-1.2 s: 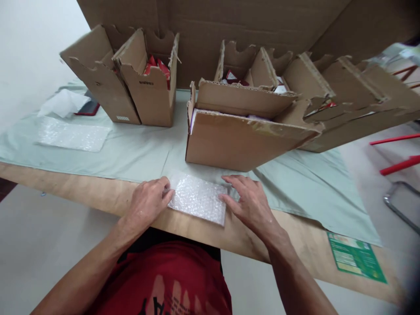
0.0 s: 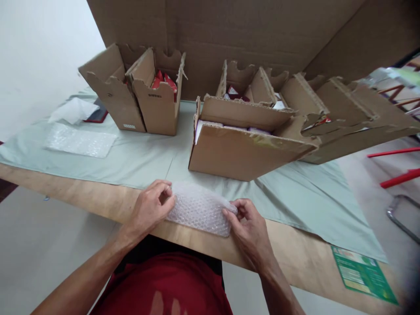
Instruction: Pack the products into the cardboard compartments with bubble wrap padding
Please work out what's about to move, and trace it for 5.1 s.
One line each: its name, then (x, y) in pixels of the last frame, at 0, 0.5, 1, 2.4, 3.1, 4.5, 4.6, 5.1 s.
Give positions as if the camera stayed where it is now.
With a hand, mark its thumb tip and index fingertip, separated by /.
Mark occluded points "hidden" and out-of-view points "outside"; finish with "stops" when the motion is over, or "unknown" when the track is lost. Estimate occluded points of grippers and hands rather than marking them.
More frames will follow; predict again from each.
bubble wrap sheet: (199, 210) (201, 221) (321, 67) (254, 124) (194, 146) (178, 127) (185, 123) (207, 88)
cardboard compartment with white and purple packs: (244, 142) (244, 142) (244, 142) (244, 142) (193, 159) (179, 133) (186, 128) (210, 94)
left hand: (171, 193)/(170, 196) (173, 205)/(176, 196) (218, 105)/(239, 91) (207, 113)/(203, 101) (154, 173)/(140, 144) unknown
right hand: (224, 206)/(228, 209) (235, 229)/(230, 212) (370, 111)/(370, 86) (349, 142)/(337, 135) (244, 174)/(243, 152) (209, 128)/(214, 103) (210, 138)/(210, 120) (209, 151)/(209, 142)

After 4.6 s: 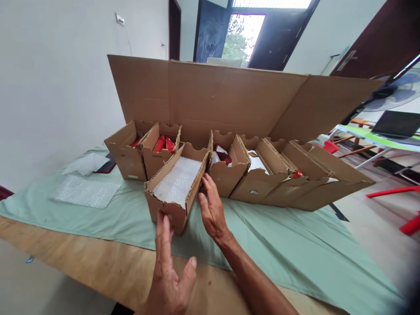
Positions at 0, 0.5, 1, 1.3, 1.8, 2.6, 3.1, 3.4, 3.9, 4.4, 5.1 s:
bubble wrap sheet: (178, 180) (195, 152) (195, 147) stops
bubble wrap sheet: (85, 191) (85, 191) (85, 191) (85, 191) (85, 191) (85, 191) (93, 184) (80, 201) (169, 311) (184, 310) outside
cardboard compartment with white and purple packs: (178, 189) (196, 162) (192, 148) stops
cardboard compartment with red snack bags: (161, 147) (161, 147) (161, 147) (155, 152) (175, 219) (218, 197) (221, 196) (212, 192) stops
left hand: (185, 250)/(163, 218) (213, 200)/(196, 174) (151, 227)/(150, 210) (146, 224)/(139, 206) (128, 230)/(113, 210) (173, 217)/(168, 191) (109, 193)/(104, 192) (93, 198)/(92, 204) (192, 282)/(181, 272) (179, 272)/(178, 272) (160, 282)/(148, 291)
right hand: (200, 193)/(199, 176) (201, 201)/(201, 191) (185, 189)/(183, 178) (162, 157)/(157, 153) (230, 236)/(229, 222) (229, 227)/(234, 225) (228, 227)/(229, 225) (244, 235)/(245, 223) outside/(173, 255) (190, 291)/(179, 274) (220, 271)/(214, 274)

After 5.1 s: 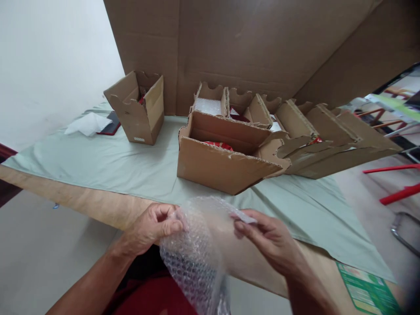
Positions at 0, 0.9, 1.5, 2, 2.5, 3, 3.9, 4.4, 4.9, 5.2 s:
bubble wrap sheet: (198, 249) (197, 223) (207, 218) (207, 217) (205, 209) (209, 216) (191, 214) (187, 213) (186, 219) (183, 217)
left hand: (182, 223)/(169, 230) (164, 258)/(182, 226) (172, 209)/(177, 194) (178, 203)/(175, 205) (176, 191)/(179, 179) (194, 227)/(200, 224) (178, 226)/(182, 218) (172, 216)/(175, 201) (171, 219)/(175, 210) (169, 215)/(170, 204)
right hand: (233, 219)/(227, 221) (236, 250)/(223, 244) (241, 232)/(245, 209) (237, 216)/(237, 212) (235, 215)/(240, 197) (233, 221)/(237, 203) (210, 229)/(214, 199) (199, 228)/(197, 211) (196, 218)/(192, 213) (191, 219)/(191, 215)

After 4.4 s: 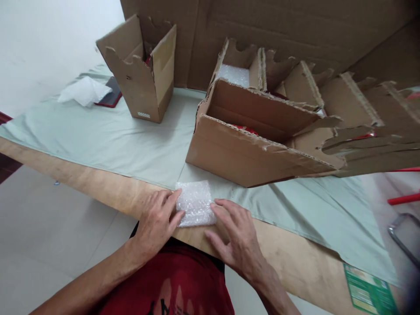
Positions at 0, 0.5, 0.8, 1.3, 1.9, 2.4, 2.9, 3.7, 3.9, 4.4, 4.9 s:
bubble wrap sheet: (195, 204) (194, 211) (191, 208) (217, 239) (298, 147) (273, 155) (277, 159) (287, 166) (265, 170) (188, 106) (181, 99)
cardboard compartment with red snack bags: (256, 138) (256, 138) (256, 138) (256, 138) (256, 138) (256, 138) (256, 138) (260, 157) (230, 170) (155, 129) (160, 124)
left hand: (179, 206)/(183, 191) (178, 211)/(183, 201) (176, 205)/(178, 194) (186, 231)/(201, 209) (190, 195)/(198, 187) (191, 198)/(202, 193) (193, 197)/(202, 194) (213, 176)/(205, 155) (179, 200)/(170, 183) (154, 191)/(128, 166) (175, 190)/(149, 164)
right hand: (208, 222)/(208, 205) (206, 213)/(201, 206) (199, 211)/(199, 206) (238, 279)/(227, 201) (324, 135)/(323, 122) (269, 137)/(269, 137) unknown

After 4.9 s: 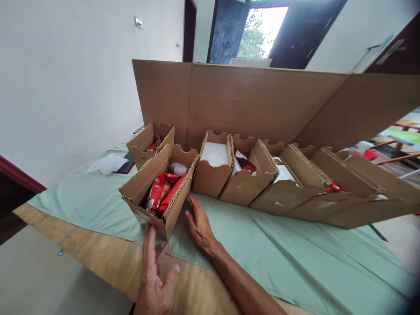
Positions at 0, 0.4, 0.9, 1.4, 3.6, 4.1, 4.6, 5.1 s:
bubble wrap sheet: (178, 169) (188, 144) stops
bubble wrap sheet: (108, 164) (108, 164) (108, 164) (108, 164) (130, 206) (201, 292) (205, 299) (198, 295)
cardboard compartment with red snack bags: (161, 191) (182, 160) (180, 150) stops
cardboard compartment with white label: (150, 144) (150, 144) (153, 152) (165, 219) (231, 198) (221, 199) stops
left hand: (172, 256)/(149, 226) (191, 203)/(179, 180) (142, 160)/(148, 155) (185, 195)/(196, 173) (105, 211)/(111, 209) (189, 298)/(199, 296) (163, 255)/(163, 236) (163, 303)/(177, 263)
right hand: (187, 210)/(185, 195) (187, 217)/(181, 216) (187, 215)/(181, 216) (208, 196)/(200, 195) (254, 229)/(248, 226) (216, 284)/(204, 257) (266, 304)/(247, 283) (232, 306)/(218, 293)

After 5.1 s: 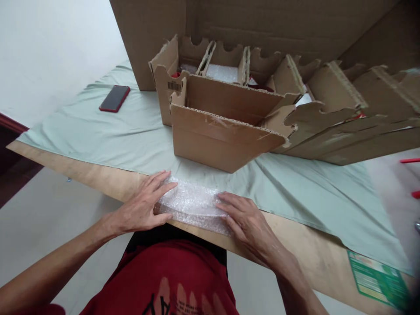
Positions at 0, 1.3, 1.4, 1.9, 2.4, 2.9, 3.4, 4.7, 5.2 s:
bubble wrap sheet: (195, 206) (197, 212) (197, 213) (204, 203) (203, 201) (196, 211) (183, 212) (189, 199) (186, 203)
left hand: (166, 211)/(177, 186) (170, 241)/(183, 203) (159, 260)/(179, 212) (173, 195)/(178, 196) (174, 186)/(171, 174) (167, 181)/(168, 163) (160, 228)/(184, 219) (178, 191)/(183, 179) (181, 213)/(181, 198)
right hand: (223, 212)/(212, 205) (235, 251)/(222, 229) (235, 249)/(216, 235) (236, 221)/(234, 224) (231, 204)/(240, 188) (225, 224)/(230, 202) (193, 245)/(188, 233) (190, 207)/(192, 192) (194, 210)/(190, 197)

